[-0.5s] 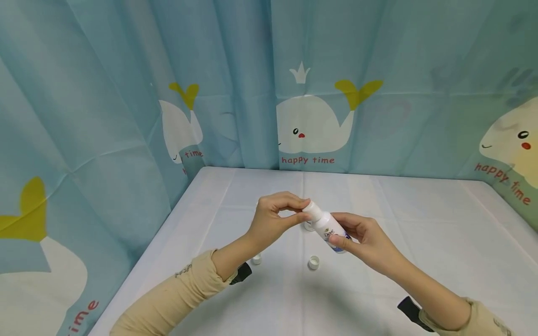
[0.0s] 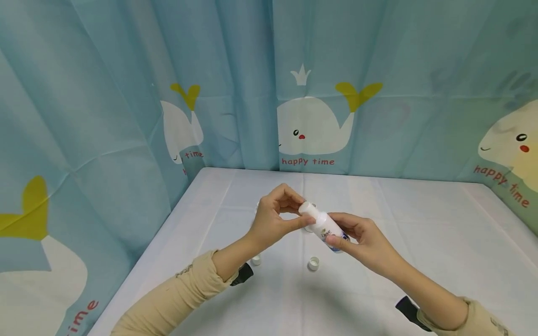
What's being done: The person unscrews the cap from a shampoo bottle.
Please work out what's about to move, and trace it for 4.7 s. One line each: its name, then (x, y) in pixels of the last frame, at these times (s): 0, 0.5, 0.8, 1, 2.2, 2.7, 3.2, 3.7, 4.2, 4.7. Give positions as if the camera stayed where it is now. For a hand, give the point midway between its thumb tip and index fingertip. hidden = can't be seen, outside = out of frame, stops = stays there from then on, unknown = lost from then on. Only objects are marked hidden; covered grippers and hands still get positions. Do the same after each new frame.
white screw cap: (308, 211) (310, 215) stops

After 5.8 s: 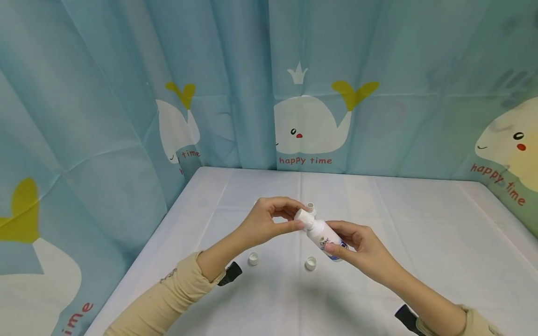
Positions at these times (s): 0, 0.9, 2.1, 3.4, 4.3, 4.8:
white bottle with blue label: (326, 239) (328, 239) (328, 238) (328, 238) (336, 237) (341, 232)
white screw cap: (303, 219) (307, 220) (305, 219) (307, 220) (310, 229) (315, 234)
left hand: (306, 220) (307, 222) (305, 221) (312, 222) (314, 232) (318, 237)
right hand: (322, 237) (322, 237) (323, 236) (324, 235) (330, 238) (336, 232)

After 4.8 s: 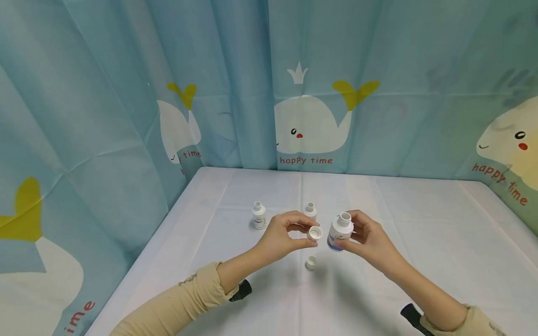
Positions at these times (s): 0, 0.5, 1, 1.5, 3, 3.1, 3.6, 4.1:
white bottle with blue label: (340, 231) (347, 227) (355, 222) (358, 220) (363, 221) stops
white screw cap: (315, 233) (325, 245) (334, 254) (346, 266) (371, 271) stops
left hand: (318, 237) (329, 247) (338, 257) (349, 271) (372, 276) stops
right hand: (336, 232) (345, 227) (352, 222) (355, 219) (363, 220) stops

